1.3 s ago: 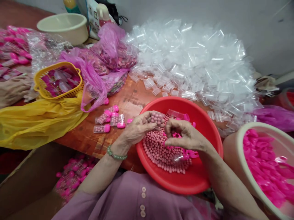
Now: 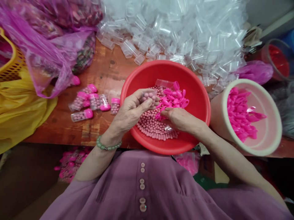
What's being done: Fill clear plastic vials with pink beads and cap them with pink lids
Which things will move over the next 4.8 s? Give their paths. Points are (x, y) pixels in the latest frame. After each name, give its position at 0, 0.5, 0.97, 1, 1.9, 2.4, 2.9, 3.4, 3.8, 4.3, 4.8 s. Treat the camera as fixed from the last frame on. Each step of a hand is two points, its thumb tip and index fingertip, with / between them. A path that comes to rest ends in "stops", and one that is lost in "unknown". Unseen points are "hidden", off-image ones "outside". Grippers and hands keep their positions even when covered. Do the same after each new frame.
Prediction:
clear plastic vial: (148, 98) (145, 101) (148, 103) (148, 101) (151, 104) (146, 98) (142, 100) (137, 92) (138, 93) (142, 94) (140, 94)
pink lid: hidden hidden hidden hidden hidden hidden hidden hidden hidden (170, 74) (158, 87)
left hand: (155, 100)/(156, 92) (137, 80)/(157, 94) (151, 97)/(157, 95) (153, 99)/(157, 95) (156, 106)/(159, 98) (154, 104)/(155, 93) (158, 104)/(153, 94) (149, 93)/(148, 85) (146, 89)/(149, 87) (151, 94)/(152, 88) (149, 92)/(150, 89)
right hand: (166, 119)/(165, 120) (155, 123)/(152, 127) (165, 120)/(160, 122) (167, 119)/(162, 121) (157, 118)/(154, 113) (151, 123)/(148, 126) (157, 93)/(154, 92) (159, 85)/(150, 83) (154, 105)/(149, 106) (164, 76)/(166, 74) (157, 91)/(158, 78)

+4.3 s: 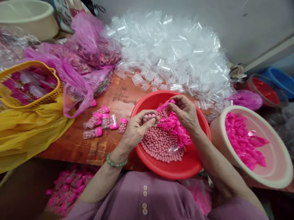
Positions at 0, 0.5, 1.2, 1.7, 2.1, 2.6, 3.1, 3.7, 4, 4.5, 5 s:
clear plastic vial: (150, 119) (147, 118) (152, 119) (150, 119) (151, 120) (152, 122) (151, 123) (151, 124) (151, 124) (159, 128) (154, 130)
pink lid: (171, 103) (162, 113) (169, 108) (155, 112) (154, 114) (154, 115) (151, 115) (149, 115) (150, 114) (156, 119) (152, 119)
left hand: (157, 119)/(157, 114) (155, 117)/(156, 114) (161, 120)/(161, 116) (162, 121)/(164, 115) (161, 121)/(161, 122) (160, 120)/(158, 124) (158, 120)/(161, 122) (156, 118)/(159, 123) (146, 105)/(159, 112) (154, 114)/(158, 119) (147, 113)/(158, 117)
right hand: (166, 104)/(168, 102) (161, 115)/(162, 105) (167, 110)/(169, 106) (154, 113)/(158, 110) (154, 116)/(151, 110) (147, 132)/(148, 108) (147, 130)/(146, 109) (146, 130)/(144, 109) (147, 132)/(147, 107) (155, 135)/(155, 118) (151, 136)/(149, 117)

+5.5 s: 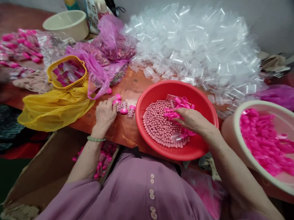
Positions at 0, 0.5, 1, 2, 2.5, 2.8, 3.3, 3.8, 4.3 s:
pink lid: (134, 105) (117, 105) stops
clear plastic vial: (177, 137) (177, 137) (176, 136) (159, 103) (161, 110) (162, 115) (164, 124) (160, 110) (155, 106)
left hand: (117, 102)/(115, 101) (153, 112)/(154, 108) (155, 113)/(156, 113) (149, 110)/(155, 107) (149, 110)/(155, 108) (152, 109)/(157, 108) (162, 124)/(163, 122) (162, 113)/(160, 112) (163, 112)/(159, 99)
right hand: (174, 118)/(174, 115) (168, 114)/(167, 116) (180, 143)/(175, 139) (155, 99)/(160, 98) (147, 119)/(151, 120) (150, 126)/(154, 130) (156, 121)/(159, 123) (158, 104)/(154, 111) (158, 104)/(157, 102)

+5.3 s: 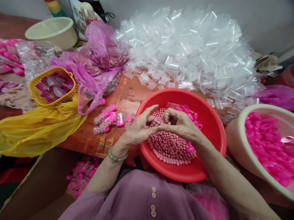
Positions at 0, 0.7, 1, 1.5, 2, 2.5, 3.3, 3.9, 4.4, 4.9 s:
clear plastic vial: (155, 122) (154, 120) (153, 117) (152, 119) (154, 118) (147, 114) (152, 116) (155, 119) (152, 118) (151, 119)
pink lid: hidden hidden hidden hidden (165, 112) (167, 108) (169, 103) (159, 112) (155, 111) (155, 113)
left hand: (164, 127)/(158, 106) (161, 123)/(160, 117) (160, 120)/(158, 115) (162, 122)/(160, 118) (163, 120)/(160, 118) (160, 114)/(154, 113) (164, 119)/(159, 117) (167, 126)/(167, 123) (167, 121)/(165, 123) (164, 121)/(161, 123)
right hand: (157, 127)/(168, 123) (174, 111)/(177, 111) (169, 117)/(168, 117) (169, 114)/(168, 113) (165, 109)/(167, 107) (168, 106)/(169, 103) (168, 106)/(170, 100) (159, 113)/(159, 109) (150, 130)/(153, 107) (151, 125)/(151, 106)

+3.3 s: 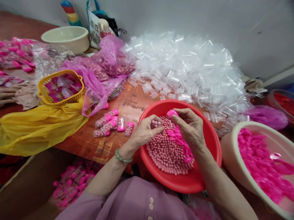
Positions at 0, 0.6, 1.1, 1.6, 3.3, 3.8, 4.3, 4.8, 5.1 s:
clear plastic vial: (156, 124) (159, 127) (159, 127) (159, 129) (113, 133) (110, 136) stops
pink lid: (172, 114) (162, 121) (160, 120) (160, 122) hidden (107, 129) stops
clear plastic vial: hidden hidden hidden hidden hidden (168, 113) (165, 120) (164, 116) (164, 116)
left hand: (166, 128)/(162, 125) (170, 134)/(170, 131) (171, 130)/(167, 132) (168, 129)/(164, 131) (124, 134)/(124, 124) unknown
right hand: (171, 116)/(173, 111) (162, 122)/(162, 118) (153, 137)/(157, 116) (153, 132)/(156, 114) (173, 115)/(172, 114) (167, 109)/(169, 112) (168, 115)/(166, 111) (164, 115)/(163, 108) (164, 115)/(163, 109)

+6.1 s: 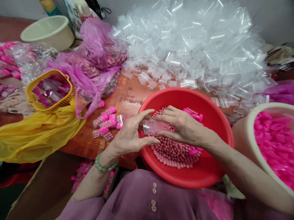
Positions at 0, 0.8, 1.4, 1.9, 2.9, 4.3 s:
clear plastic vial: (160, 126) (164, 121) (170, 117) (175, 114) stops
clear plastic vial: (148, 126) (148, 125) (148, 123) (148, 123) hidden (168, 128)
right hand: (156, 133)/(152, 122) (158, 127)/(158, 120) (157, 117)/(157, 119) (160, 147)/(151, 146) (186, 156)/(175, 147) (168, 156)/(162, 158)

